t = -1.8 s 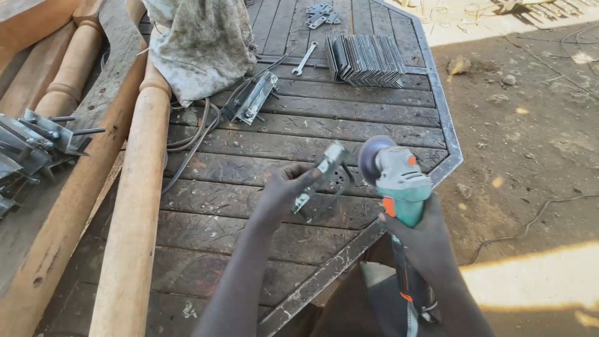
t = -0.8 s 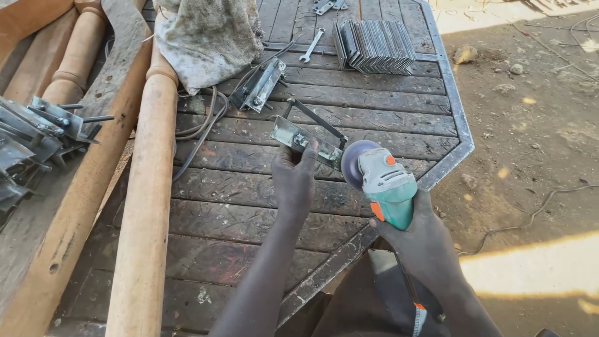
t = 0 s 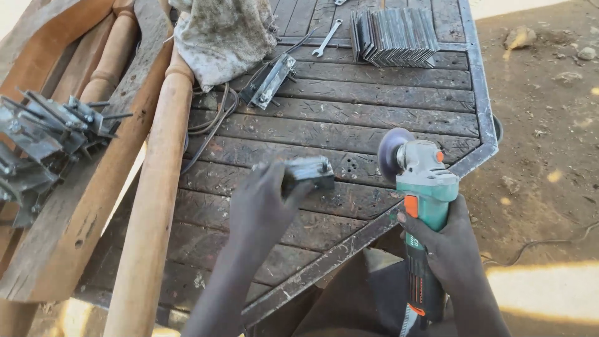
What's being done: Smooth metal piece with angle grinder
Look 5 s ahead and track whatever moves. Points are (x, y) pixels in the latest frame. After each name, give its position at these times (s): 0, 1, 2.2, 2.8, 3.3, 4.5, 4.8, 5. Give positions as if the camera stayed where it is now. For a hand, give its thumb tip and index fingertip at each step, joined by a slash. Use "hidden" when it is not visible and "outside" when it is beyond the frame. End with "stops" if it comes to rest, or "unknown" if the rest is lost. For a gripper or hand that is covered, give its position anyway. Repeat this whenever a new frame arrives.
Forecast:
teal and grey angle grinder: (426, 213) (397, 221) (336, 152) (338, 156) (338, 161) (349, 198) (368, 222) (385, 220)
welded metal bracket with bolts: (298, 172) (283, 147) (298, 162) (296, 158) (293, 158) (284, 152) (279, 146) (277, 129)
left hand: (309, 190)/(290, 188) (263, 121)/(282, 128) (280, 132)/(295, 143) (267, 132)/(284, 138) (269, 133)/(287, 141) (259, 133)/(284, 134) (254, 129)/(268, 128) (248, 130)/(252, 119)
right hand: (402, 216)/(425, 190) (389, 229)/(371, 212) (317, 169)/(346, 146) (320, 173)/(350, 152) (320, 178)/(351, 157) (335, 216)/(356, 187) (348, 236)/(356, 201) (364, 233)/(369, 204)

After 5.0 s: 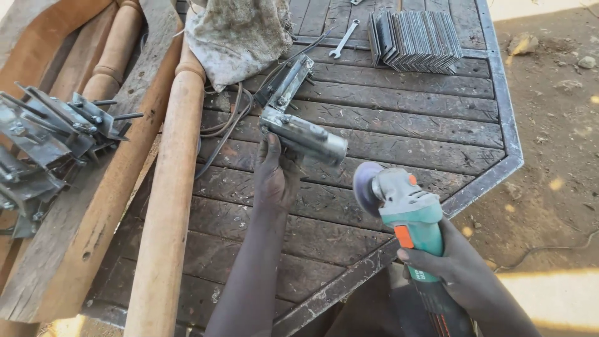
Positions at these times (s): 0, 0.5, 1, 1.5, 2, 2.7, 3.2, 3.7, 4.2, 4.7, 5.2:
teal and grey angle grinder: (419, 239) (442, 240) (459, 258) (432, 224) (366, 176) (354, 190) (357, 190) (356, 190) (383, 159) (411, 173) (440, 195)
welded metal bracket with bolts: (303, 137) (315, 182) (328, 171) (306, 169) (316, 170) (311, 170) (312, 174) (312, 176) (315, 174) (321, 178) (301, 170)
left hand: (273, 137)/(276, 124) (273, 162)/(268, 190) (324, 190)/(321, 187) (289, 157)/(310, 156) (292, 153)/(312, 155) (275, 154)/(311, 153) (279, 158)/(308, 151) (283, 157)/(310, 152) (305, 159)/(306, 149) (327, 166)/(328, 176) (283, 152)/(292, 166)
right hand: (398, 253)/(400, 220) (424, 259)/(425, 228) (440, 272)/(444, 243) (402, 240)/(420, 202) (345, 193)/(379, 167) (337, 205)/(368, 183) (341, 204)/(369, 183) (343, 204)/(370, 181) (367, 174)/(393, 149) (386, 190)/(422, 158) (410, 202)/(433, 176)

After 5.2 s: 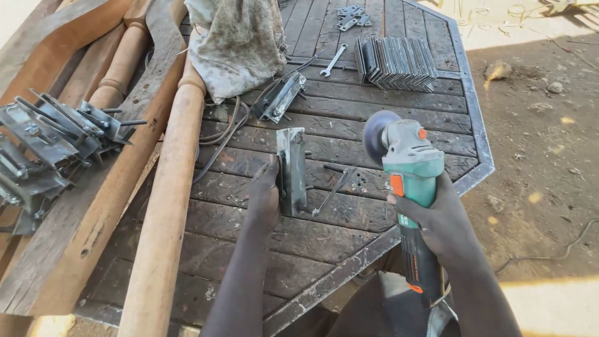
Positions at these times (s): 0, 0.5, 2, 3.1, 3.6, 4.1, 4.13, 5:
teal and grey angle grinder: (415, 190) (358, 179) (422, 200) (407, 191) stops
welded metal bracket with bolts: (292, 172) (301, 192) (307, 185) (320, 170) (315, 180) (319, 179) (318, 178) (288, 157)
left hand: (275, 156)/(283, 169) (294, 170)/(299, 185) (299, 174)/(288, 173) (327, 171)/(320, 173) (329, 171)/(322, 182) (345, 168)/(301, 178) (344, 175)/(299, 176) (299, 142)/(271, 144)
right hand: (388, 196)/(408, 174) (344, 195)/(367, 168) (427, 187)/(408, 188) (408, 183)/(397, 176) (407, 187)/(397, 177) (405, 185)/(396, 177) (405, 185)/(396, 177) (408, 181)/(395, 179)

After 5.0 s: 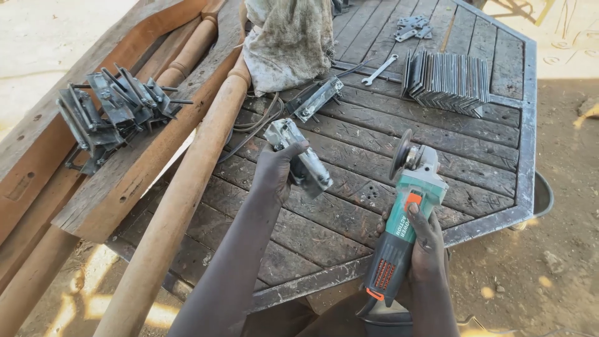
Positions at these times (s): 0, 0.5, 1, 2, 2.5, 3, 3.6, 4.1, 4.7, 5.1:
teal and grey angle grinder: (408, 215) (418, 247) (378, 243) (382, 233) (385, 233) (379, 238) (381, 239) (384, 245) (391, 267) (385, 264)
welded metal bracket with bolts: (299, 157) (266, 143) (274, 143) (282, 160) (286, 162) (283, 158) (276, 153) (272, 153) (286, 146) (296, 150)
left hand: (308, 145)/(288, 143) (264, 127)/(242, 121) (263, 124)/(253, 124) (274, 134)/(275, 141) (280, 137)/(283, 144) (276, 134)/(273, 135) (272, 136)/(236, 147) (260, 138)/(235, 144) (281, 135)/(249, 125) (295, 134)/(271, 113)
right hand: (410, 206)/(401, 202) (424, 240)/(403, 228) (355, 247)/(374, 225) (351, 241)/(381, 206) (352, 239)/(383, 203) (350, 247)/(382, 211) (350, 250)/(388, 222) (351, 258)/(384, 224) (401, 270)/(361, 262) (390, 267)/(357, 256)

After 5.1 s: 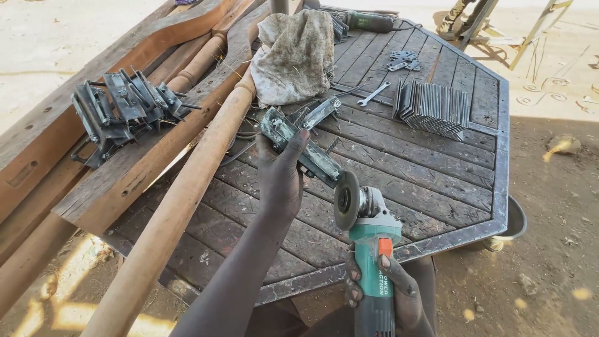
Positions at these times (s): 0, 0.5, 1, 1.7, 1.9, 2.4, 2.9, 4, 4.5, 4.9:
teal and grey angle grinder: (375, 257) (370, 259) (376, 263) (359, 270) (353, 276) (349, 279) (381, 270) (396, 226) (391, 225) (404, 231)
welded metal bracket with bolts: (301, 148) (296, 155) (266, 147) (257, 168) (265, 169) (267, 170) (255, 173) (301, 194) (310, 211) (293, 178)
left hand: (303, 133)/(281, 115) (299, 140)/(278, 122) (262, 138)/(251, 122) (214, 130)/(244, 136) (220, 132)/(254, 141) (225, 133)/(255, 140) (215, 127)/(265, 131) (298, 155)/(290, 181) (313, 155)/(310, 187) (313, 187)/(291, 179)
right hand: (380, 258)/(350, 251) (362, 260)/(357, 250) (367, 263)/(360, 256) (342, 275)/(350, 255) (335, 285)/(345, 249) (331, 291)/(339, 251) (365, 280)/(368, 259) (369, 233)/(391, 208) (362, 236)/(379, 205) (384, 234)/(401, 216)

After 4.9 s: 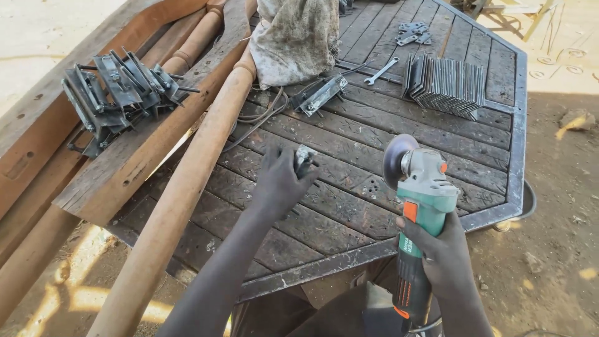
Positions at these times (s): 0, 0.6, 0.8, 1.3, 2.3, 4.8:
teal and grey angle grinder: (420, 219) (418, 227) (412, 227) (404, 229) (414, 201) hidden
welded metal bracket with bolts: (301, 164) (321, 202) (324, 202) (321, 203) (298, 142) (90, 114)
left hand: (323, 174)/(300, 165) (312, 214)/(320, 216) (317, 211)/(331, 202) (315, 210)/(322, 211) (315, 146)/(305, 143) (76, 75)/(60, 99)
right hand: (399, 222)/(416, 203) (395, 237)/(407, 206) (389, 239)/(395, 210) (379, 242)/(381, 203) (420, 197)/(398, 192) unknown

